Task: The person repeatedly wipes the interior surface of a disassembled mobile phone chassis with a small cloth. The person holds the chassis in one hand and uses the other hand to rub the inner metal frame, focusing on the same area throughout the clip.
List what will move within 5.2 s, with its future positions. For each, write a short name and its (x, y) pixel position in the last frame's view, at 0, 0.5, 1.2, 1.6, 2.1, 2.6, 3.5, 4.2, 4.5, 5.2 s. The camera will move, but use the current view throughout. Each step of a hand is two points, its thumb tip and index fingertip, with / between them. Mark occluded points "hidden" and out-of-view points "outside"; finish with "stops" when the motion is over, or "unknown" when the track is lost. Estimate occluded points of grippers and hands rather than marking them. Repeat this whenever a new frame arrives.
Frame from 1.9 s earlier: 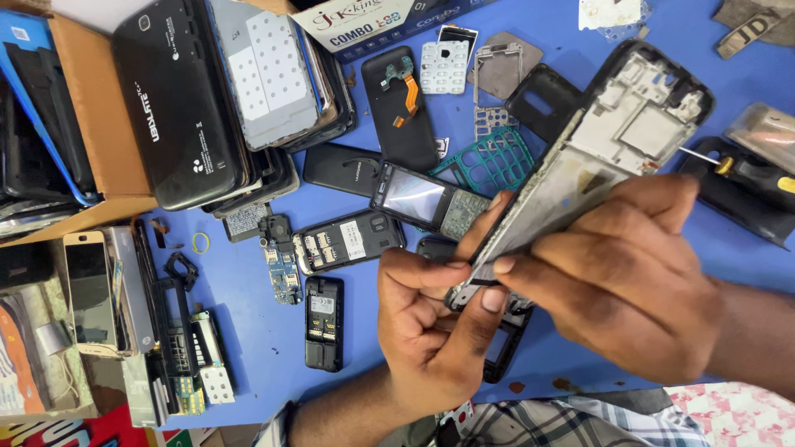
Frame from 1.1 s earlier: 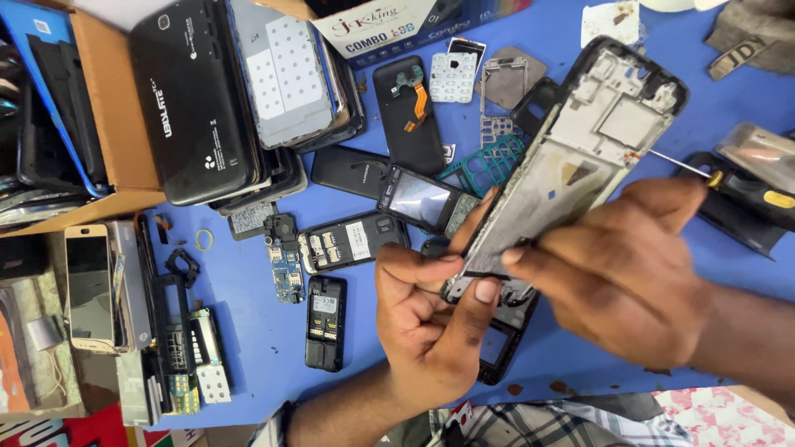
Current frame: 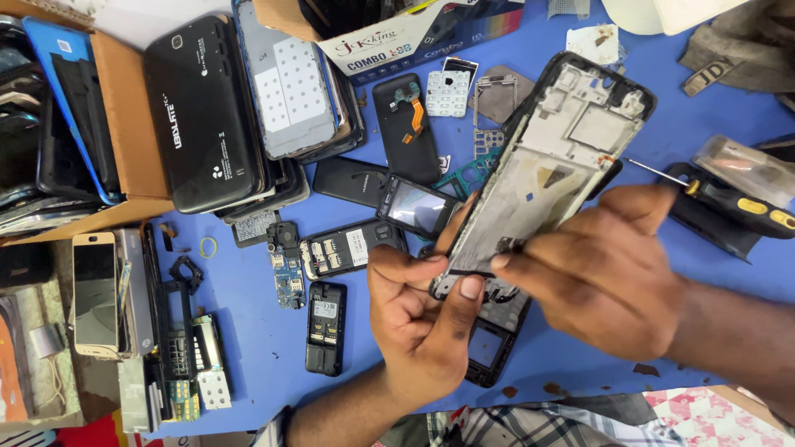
silver phone chassis with black rim: (544, 185) (534, 184) (521, 185) (517, 188) (523, 191) (527, 193) (532, 191) (534, 193) (529, 192) (522, 195)
left hand: (470, 282)/(432, 263) (470, 288)/(431, 268) (487, 287)/(459, 216) (482, 287)/(453, 219) (482, 292)/(456, 226) (486, 291)/(458, 228) (494, 290)/(468, 225) (493, 288)/(471, 226) (484, 285)/(461, 227) (475, 279)/(462, 224)
right hand: (523, 258)/(506, 260) (539, 232)/(514, 244) (548, 211)/(535, 213) (542, 235)/(522, 234) (547, 229)/(531, 230) (524, 230)/(532, 229) (516, 248)/(518, 243) (522, 266)/(508, 262) (537, 271)/(505, 267) (533, 195)/(537, 201)

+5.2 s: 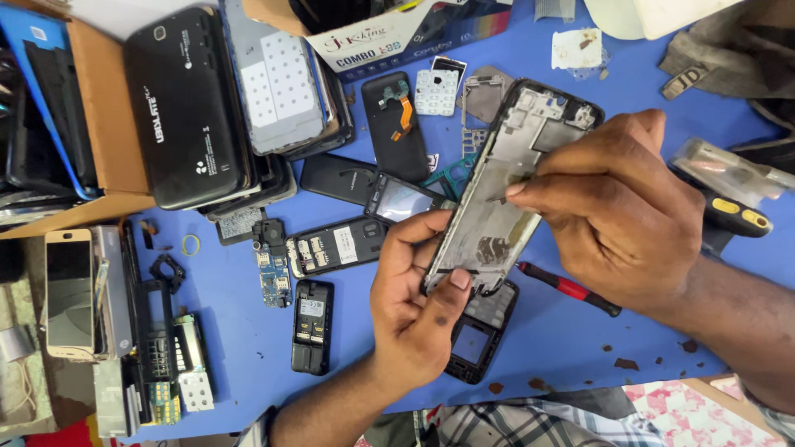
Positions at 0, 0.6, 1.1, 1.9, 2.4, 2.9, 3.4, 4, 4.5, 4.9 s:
silver phone chassis with black rim: (507, 189) (506, 188) (501, 189) (500, 193) (505, 198) (509, 203) (520, 205) (519, 207) (486, 215) (419, 272)
small thin grey wiping piece: (497, 199) (498, 199) hidden hidden hidden hidden hidden hidden hidden (483, 304)
left hand: (461, 271)/(448, 217) (461, 270)/(442, 223) (454, 269)/(433, 226) (453, 271)/(434, 231) (460, 274)/(443, 231) (465, 276)/(453, 215) (470, 281)/(462, 212) (466, 278)/(462, 213) (436, 280)/(432, 224) (382, 296)/(381, 256)
right hand: (518, 187)/(521, 191) (524, 193)/(516, 199) (518, 212)/(509, 213) (505, 219)/(502, 220) (516, 216)/(507, 222) (517, 204)/(519, 207) (527, 195)/(520, 197) (515, 214)/(509, 218) (518, 257)/(502, 268) (507, 310)/(497, 305)

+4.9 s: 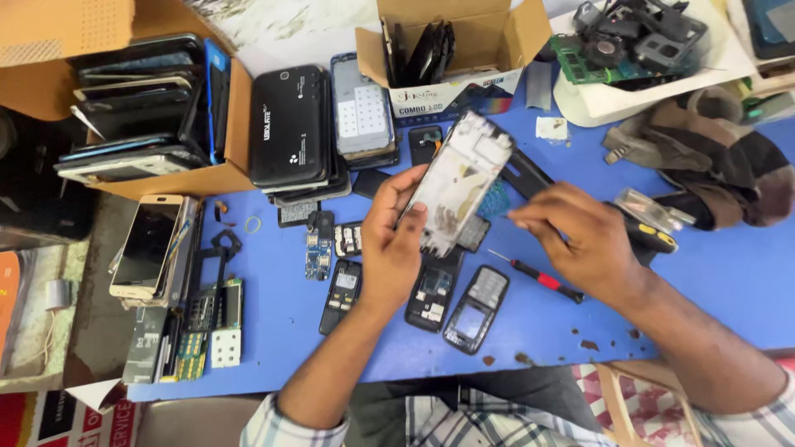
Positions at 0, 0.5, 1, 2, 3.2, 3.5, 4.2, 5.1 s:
silver phone chassis with black rim: (457, 184) (378, 245) (405, 260) (373, 328) (398, 334) (424, 338) (473, 286) (502, 199)
small thin grey wiping piece: (504, 216) (573, 231) (609, 229) hidden hidden hidden (487, 226) hidden
left hand: (422, 203)/(426, 170) (379, 290)/(357, 248) (390, 284)/(385, 280) (384, 329)/(373, 316) (345, 347)/(367, 311) (384, 366)/(388, 337) (463, 321)/(457, 276) (485, 237)/(480, 186)
right hand: (523, 222)/(518, 214) (595, 241)/(588, 237) (638, 226)/(626, 233) (646, 226)/(643, 229) (510, 362)/(505, 359) (522, 352)/(524, 344) (492, 217)/(494, 215) (502, 183)/(493, 177)

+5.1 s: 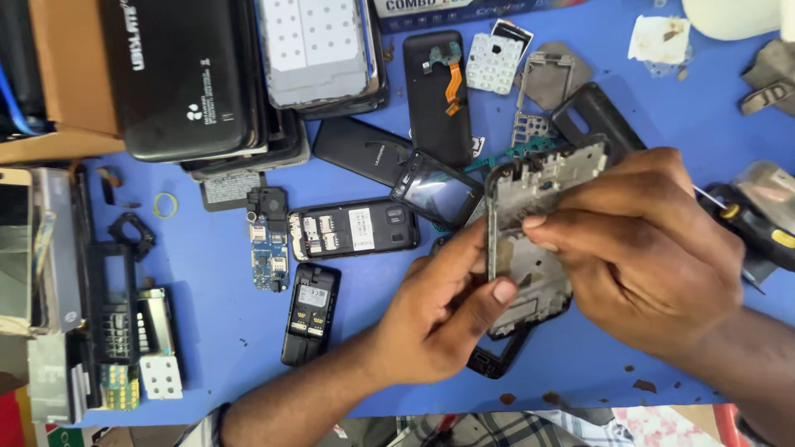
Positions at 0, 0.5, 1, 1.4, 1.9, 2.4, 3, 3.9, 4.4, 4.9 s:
left hand: (511, 288)/(511, 211) (522, 280)/(521, 209) (524, 293)/(525, 225) (522, 289)/(519, 223) (524, 289)/(525, 223) (522, 291)/(522, 227) (521, 294)/(525, 228) (520, 295)/(524, 225) (521, 294)/(525, 228) (520, 292)/(527, 232)
right hand: (546, 218)/(538, 220) (564, 238)/(548, 235) (566, 238)/(553, 242) (553, 243)/(547, 235) (557, 238)/(538, 235) (560, 231)/(551, 233) (546, 250)/(550, 239) (549, 258)/(550, 236) (549, 253)/(552, 236) (549, 263)/(550, 242)

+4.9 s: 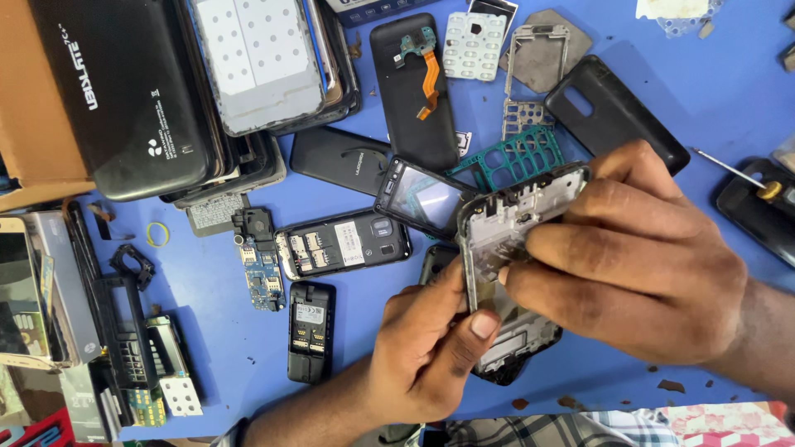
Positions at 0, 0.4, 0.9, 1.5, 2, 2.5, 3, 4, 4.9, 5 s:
left hand: (491, 318)/(497, 247) (492, 318)/(491, 243) (493, 319)/(495, 241) (492, 320)/(495, 243) (490, 317)/(493, 244) (489, 318)/(490, 239) (488, 321)/(489, 240) (479, 311)/(484, 240) (484, 318)/(483, 242) (481, 316)/(477, 238)
right hand: (514, 293)/(510, 272) (511, 289)/(512, 268) (515, 276)/(510, 262) (512, 287)/(514, 264) (515, 293)/(512, 274) (522, 298)/(508, 273) (512, 293)/(505, 271) (516, 303)/(510, 279) (508, 292)/(510, 262) (521, 299)/(512, 272)

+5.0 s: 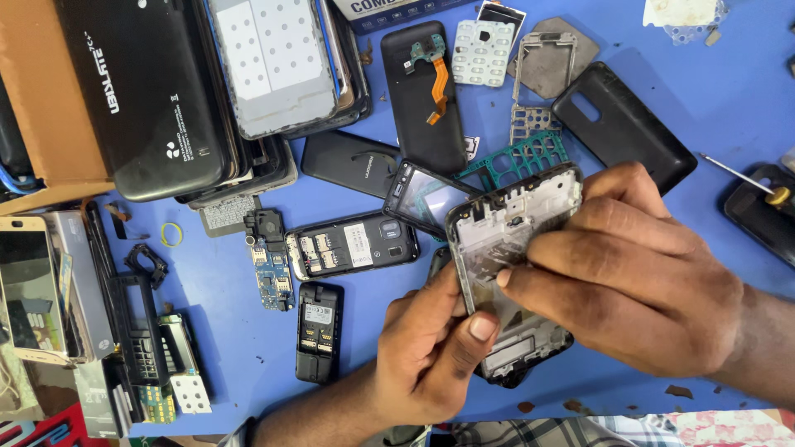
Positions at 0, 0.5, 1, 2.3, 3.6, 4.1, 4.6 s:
left hand: (488, 319)/(484, 241) (486, 318)/(483, 245) (488, 316)/(478, 243) (496, 327)/(482, 243) (496, 331)/(483, 249) (497, 334)/(480, 253) (488, 328)/(472, 242)
right hand: (527, 302)/(518, 275) (526, 282)/(519, 270) (522, 314)/(517, 286) (518, 285)/(514, 273) (527, 314)/(510, 278) (518, 298)/(513, 277) (530, 332)/(511, 294)

